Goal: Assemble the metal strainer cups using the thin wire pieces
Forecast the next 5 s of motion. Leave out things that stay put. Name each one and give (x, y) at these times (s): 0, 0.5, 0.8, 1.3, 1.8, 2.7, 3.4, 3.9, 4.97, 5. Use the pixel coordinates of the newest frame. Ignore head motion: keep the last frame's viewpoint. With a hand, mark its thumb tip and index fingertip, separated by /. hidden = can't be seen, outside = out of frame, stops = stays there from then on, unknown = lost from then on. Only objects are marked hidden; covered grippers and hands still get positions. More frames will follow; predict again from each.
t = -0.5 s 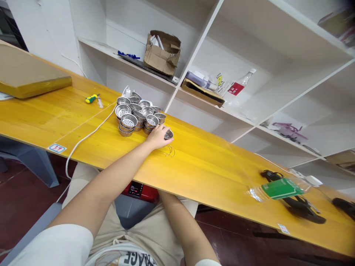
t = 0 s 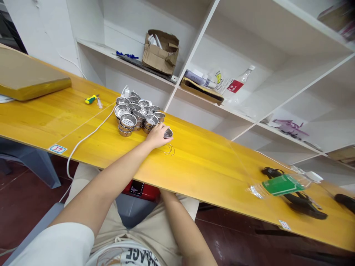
thin curved wire piece: (174, 150) (174, 150) (174, 150) (174, 150) (174, 148) (190, 132) (195, 129) (185, 132) (180, 132) (180, 132)
left hand: (171, 138)/(170, 129) (171, 138)/(170, 128) (171, 138)/(170, 129) (172, 137)/(170, 128) (171, 137)/(171, 127) (171, 137)/(176, 123) (170, 139)/(176, 125) (174, 141)/(179, 127) (172, 141)/(177, 126) (172, 141)/(177, 126)

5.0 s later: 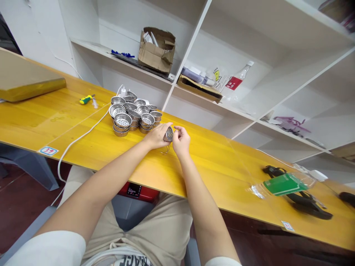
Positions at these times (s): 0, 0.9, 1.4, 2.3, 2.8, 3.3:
perforated metal strainer cup: (169, 134) (169, 132) (180, 135) (181, 139) stops
left hand: (169, 141)/(173, 125) (169, 138)/(172, 124) (169, 140)/(170, 126) (166, 140)/(162, 131) stops
right hand: (176, 132)/(173, 129) (171, 132)/(173, 131) (185, 137)/(183, 139) (167, 147)/(170, 149) (165, 150)/(169, 151) (167, 146)/(171, 148)

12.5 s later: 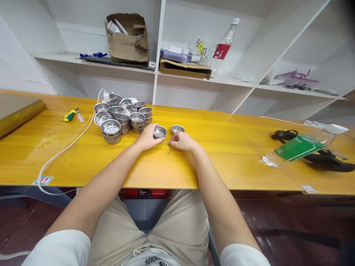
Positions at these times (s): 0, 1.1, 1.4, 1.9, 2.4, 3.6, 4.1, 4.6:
thin curved wire piece: (169, 146) (170, 147) (172, 139) (174, 127) (166, 135) (172, 129) (168, 132) (166, 132)
right hand: (169, 144)/(173, 144) (172, 144)/(174, 143) (173, 138)/(172, 136) (174, 128)/(173, 124) (166, 137)/(162, 140) (174, 123)/(172, 121) (169, 126)/(166, 124) (165, 126)/(164, 126)

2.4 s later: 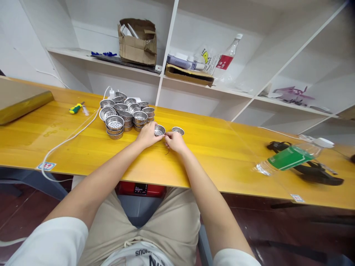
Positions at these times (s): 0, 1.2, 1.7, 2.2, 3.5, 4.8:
thin curved wire piece: (166, 135) (172, 129) (168, 132) (166, 132) stops
right hand: (166, 137)/(162, 139) (174, 124)/(173, 122) (169, 126)/(166, 124) (166, 126)/(165, 126) (163, 128)/(164, 130) (163, 132)/(166, 134)

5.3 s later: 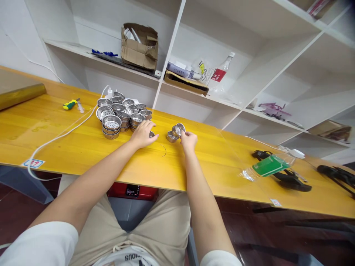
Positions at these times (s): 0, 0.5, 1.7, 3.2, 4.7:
perforated metal strainer cup: (151, 134) (152, 135) (153, 137) (158, 139) (157, 140)
thin curved wire piece: (165, 151) (165, 151) (165, 149) (165, 136) (160, 137)
left hand: (157, 135)/(157, 128) (156, 136)/(156, 131) (154, 141)/(155, 130) (158, 146)/(160, 131) (159, 148)/(161, 138)
right hand: (182, 132)/(180, 136) (180, 135)/(179, 133) (164, 145)/(168, 147) (165, 134)/(163, 131) (161, 137)/(156, 137)

